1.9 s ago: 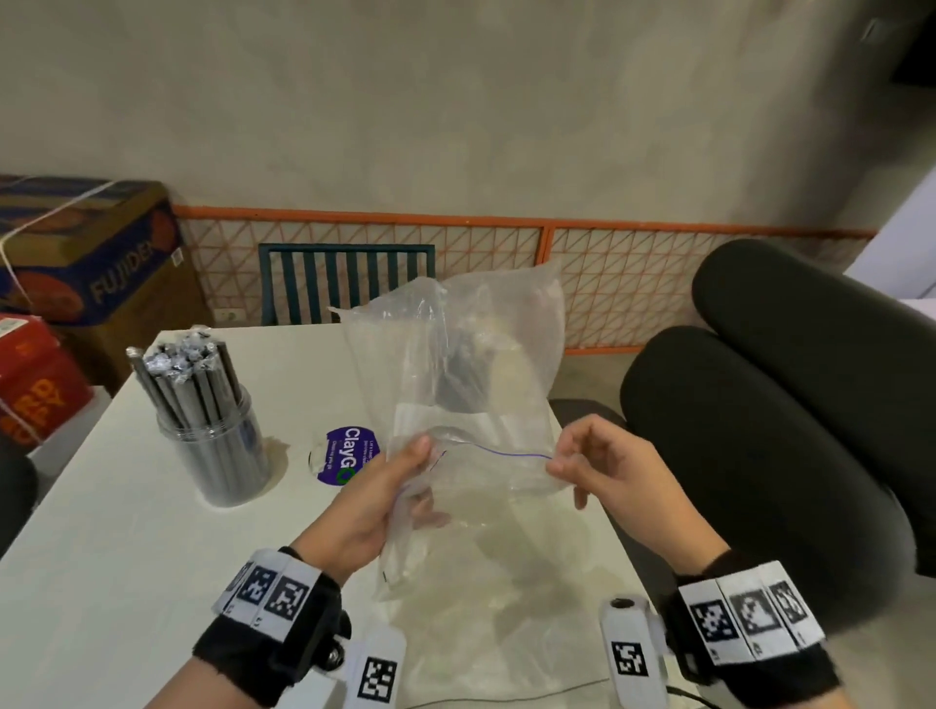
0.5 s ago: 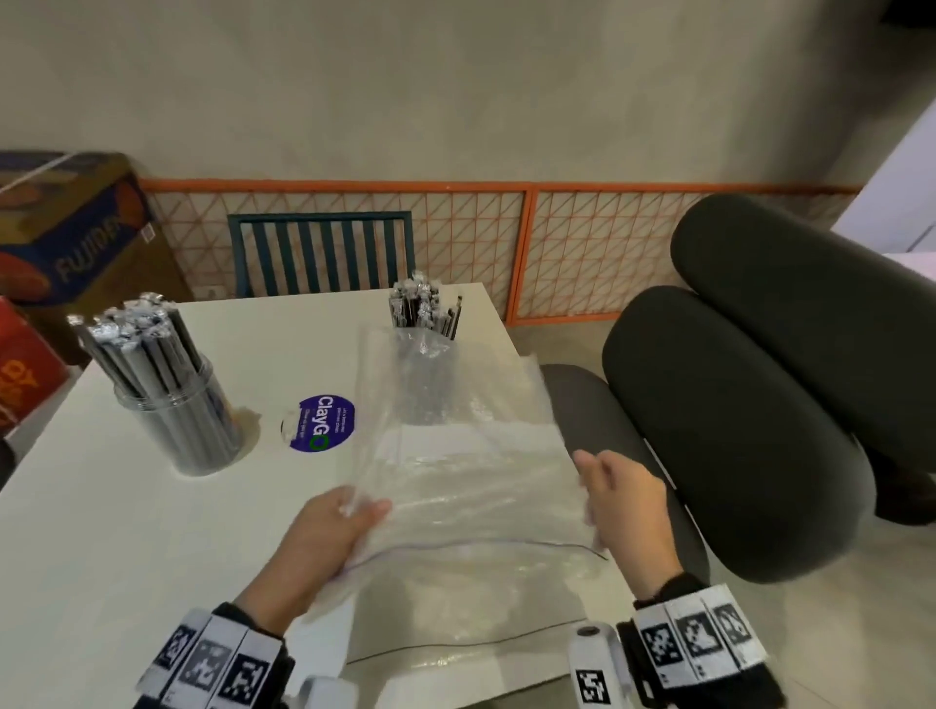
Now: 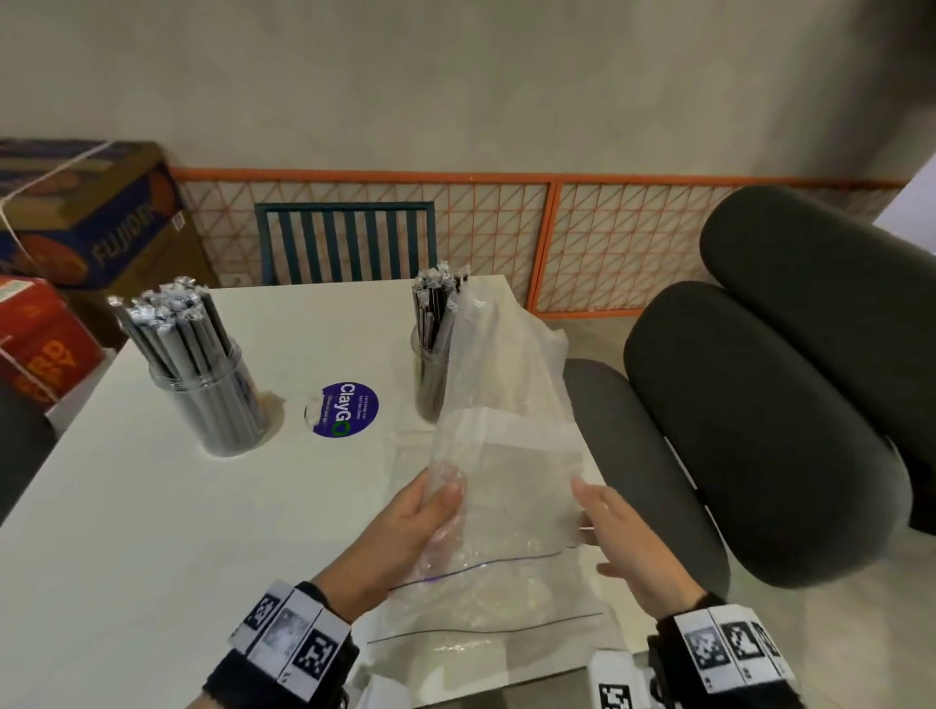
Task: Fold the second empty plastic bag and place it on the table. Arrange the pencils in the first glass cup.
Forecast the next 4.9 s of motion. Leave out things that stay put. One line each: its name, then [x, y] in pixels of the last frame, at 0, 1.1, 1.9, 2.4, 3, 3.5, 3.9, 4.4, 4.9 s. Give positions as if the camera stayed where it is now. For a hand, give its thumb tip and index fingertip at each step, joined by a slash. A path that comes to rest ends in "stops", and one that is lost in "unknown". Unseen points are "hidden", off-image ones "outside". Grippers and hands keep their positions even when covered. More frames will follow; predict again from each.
clear plastic zip bag: [500, 446] [466, 510] [433, 343] stops
bunch of wrapped dark pencils: [436, 310] [436, 310] [436, 310] [441, 279] stops
left hand: [465, 473]/[471, 491] [425, 602]/[447, 487] [459, 336]/[409, 298] [471, 294]/[423, 262] [453, 322]/[448, 291] [439, 334]/[430, 286] [457, 312]/[446, 279] [443, 331]/[435, 274] [455, 335]/[437, 278]
right hand: [573, 478]/[567, 498] [501, 592]/[487, 485] [466, 358]/[497, 302] [440, 329]/[460, 297] [423, 341]/[440, 289] [452, 351]/[452, 288] [440, 319]/[446, 297] [449, 347]/[452, 287] [424, 336]/[468, 282]

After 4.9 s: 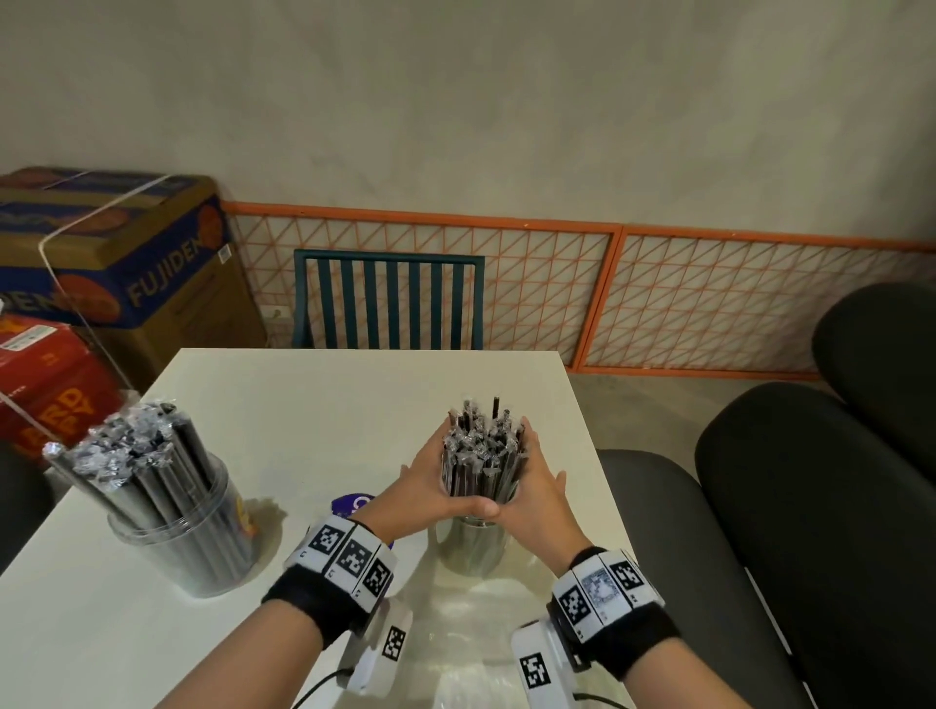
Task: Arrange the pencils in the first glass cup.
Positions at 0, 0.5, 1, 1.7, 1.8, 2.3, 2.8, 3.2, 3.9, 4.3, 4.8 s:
left hand: [500, 505]/[482, 416] [489, 462]/[486, 408] [484, 502]/[489, 415] [472, 519]/[477, 427] [481, 520]/[474, 419] [507, 494]/[488, 434] [507, 492]/[493, 407] [499, 509]/[461, 385] [510, 501]/[483, 411] [485, 473]/[488, 435] [485, 480]/[488, 438]
right hand: [459, 494]/[522, 412] [494, 475]/[491, 425] [456, 494]/[506, 419] [500, 523]/[504, 425] [492, 526]/[508, 421] [471, 505]/[487, 433] [476, 493]/[486, 410] [469, 506]/[527, 408] [484, 491]/[492, 425] [494, 477]/[500, 423] [483, 482]/[494, 422]

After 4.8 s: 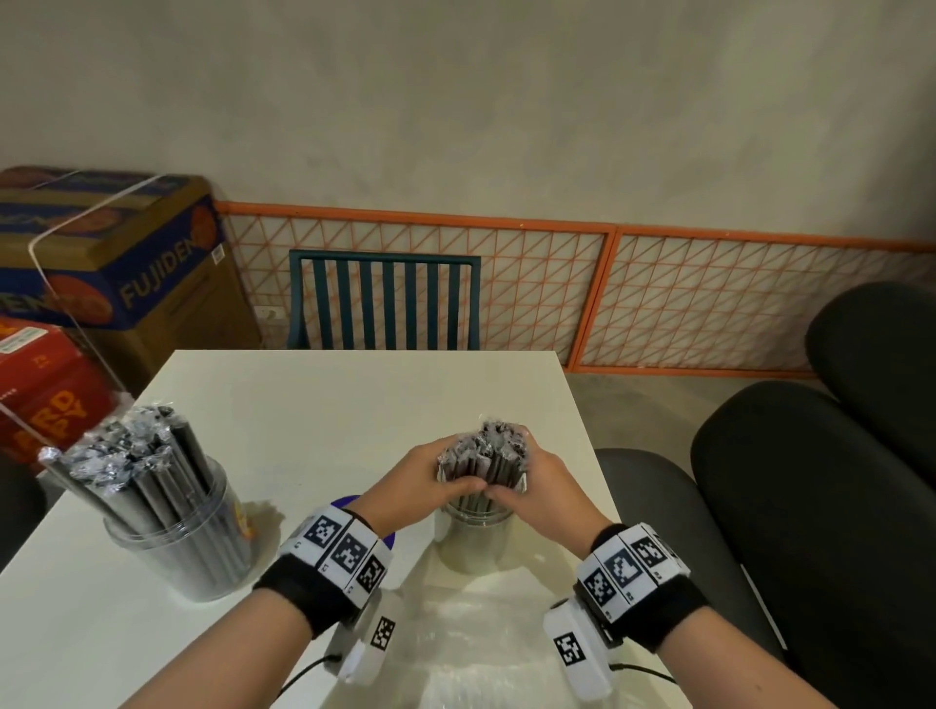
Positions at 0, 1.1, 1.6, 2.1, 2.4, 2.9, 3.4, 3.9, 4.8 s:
left hand: [485, 481]/[488, 439] [497, 486]/[486, 425] [499, 496]/[492, 418] [496, 495]/[495, 443] [492, 498]/[485, 432] [490, 467]/[489, 424] [514, 516]/[482, 422] [491, 499]/[486, 434] [493, 504]/[499, 440]
right hand: [483, 483]/[494, 422] [485, 488]/[494, 416] [482, 496]/[496, 425] [493, 507]/[486, 451] [491, 510]/[492, 438] [499, 466]/[502, 419] [492, 510]/[490, 440] [485, 515]/[492, 437] [496, 509]/[506, 435]

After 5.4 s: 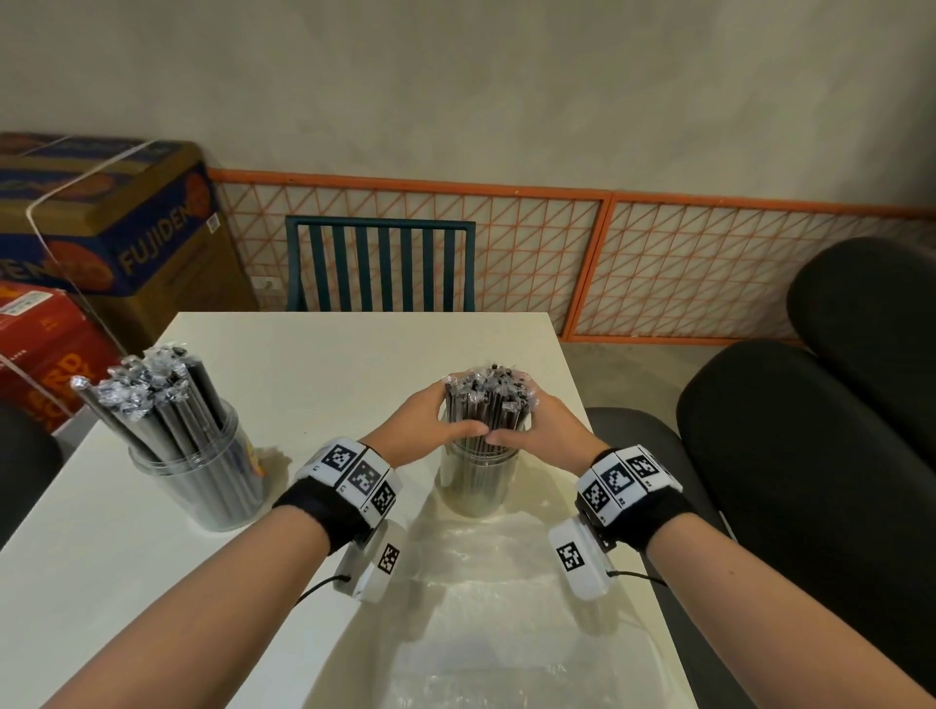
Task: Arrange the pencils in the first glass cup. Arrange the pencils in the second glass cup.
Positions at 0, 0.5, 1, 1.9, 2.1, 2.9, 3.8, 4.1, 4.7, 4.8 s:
bunch of wrapped grey pencils: [161, 409] [161, 409] [161, 409] [161, 409] [161, 409] [162, 386] [171, 413] [187, 392] [179, 406] [174, 398]
left hand: [488, 423]/[475, 377] [481, 436]/[460, 381] [484, 401]/[477, 362] [436, 451]/[409, 407] [369, 526]/[367, 505] [138, 385]/[130, 330] [73, 423]/[123, 373] [160, 410]/[138, 342] [155, 412]/[91, 345] [134, 400]/[106, 329]
right hand: [485, 436]/[497, 375] [490, 443]/[510, 379] [494, 408]/[501, 357] [535, 483]/[557, 439] [472, 521]/[479, 499] [141, 399]/[179, 348] [178, 470]/[232, 380] [147, 425]/[192, 366] [160, 442]/[184, 378] [156, 417]/[180, 357]

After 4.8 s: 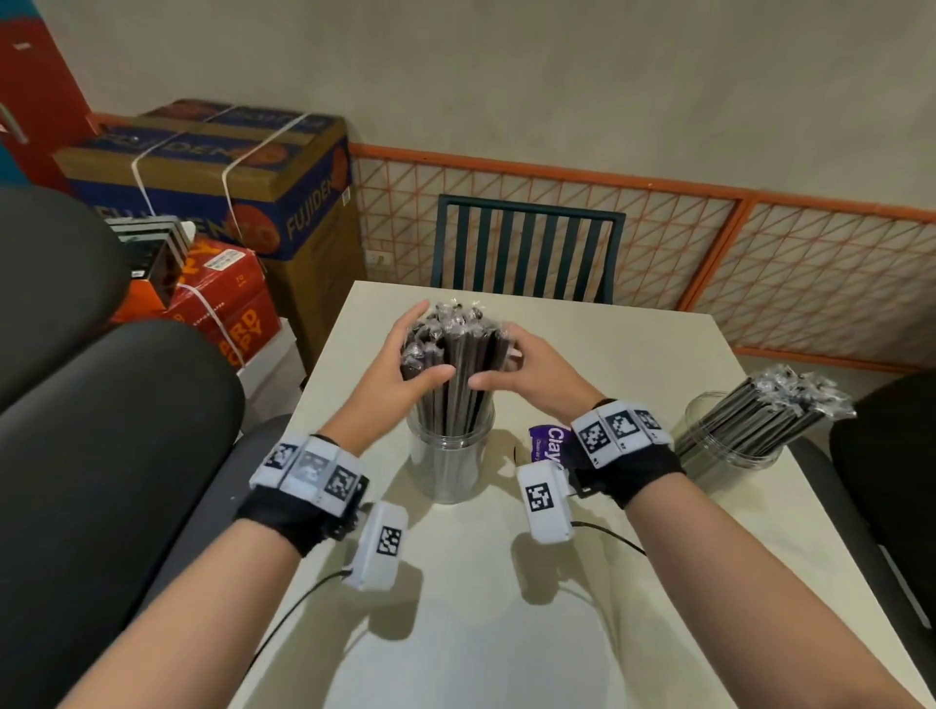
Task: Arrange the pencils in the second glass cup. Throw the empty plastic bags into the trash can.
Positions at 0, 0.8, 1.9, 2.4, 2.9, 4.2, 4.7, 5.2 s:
clear plastic zip bag: [651, 629] [651, 629] [651, 629] [651, 629] [651, 629] [651, 629] [651, 629] [669, 606]
bunch of wrapped grey pencils: [458, 365] [461, 393] [452, 379] [457, 368] [455, 374] [449, 389] stops
left hand: [457, 365]/[425, 296] [433, 375]/[401, 333] [471, 406]/[419, 333] [453, 369]/[423, 317] [488, 395]/[395, 328] [462, 420]/[390, 354] [518, 551]/[482, 548] [658, 649]/[635, 661]
right hand: [467, 382]/[471, 327] [479, 446]/[477, 357] [465, 434]/[488, 330] [467, 386]/[471, 332] [458, 426]/[482, 342] [477, 432]/[517, 365] [612, 552]/[594, 519] [832, 674]/[873, 655]

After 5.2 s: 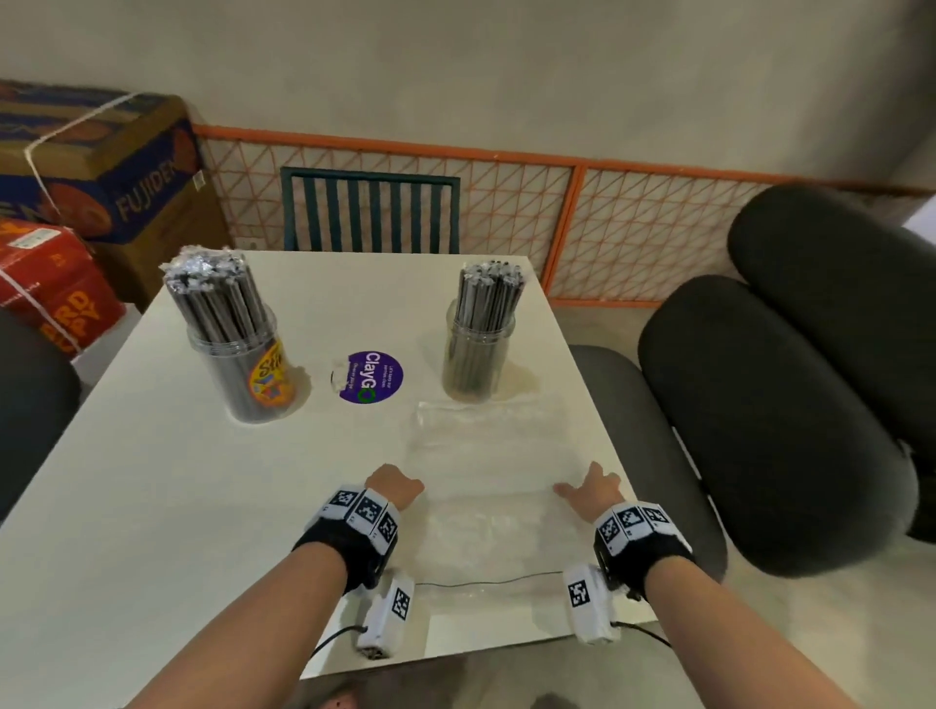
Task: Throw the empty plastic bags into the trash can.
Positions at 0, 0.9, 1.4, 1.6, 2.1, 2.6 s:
clear plastic zip bag: [490, 490] [470, 469] [446, 446] [429, 447] [426, 435] [422, 354]
clear plastic zip bag: [490, 519] [476, 491] [441, 466] [419, 468] [403, 447] [399, 361]
left hand: [421, 488]/[407, 502] [370, 400]/[403, 431] [367, 441]/[374, 411] [350, 429]/[353, 400] [405, 472]/[381, 433] [421, 383]/[385, 330]
right hand: [555, 484]/[592, 470] [543, 420]/[559, 419] [535, 361]/[487, 410] [485, 453]/[472, 426] [471, 405]/[455, 371] [429, 428]/[392, 376]

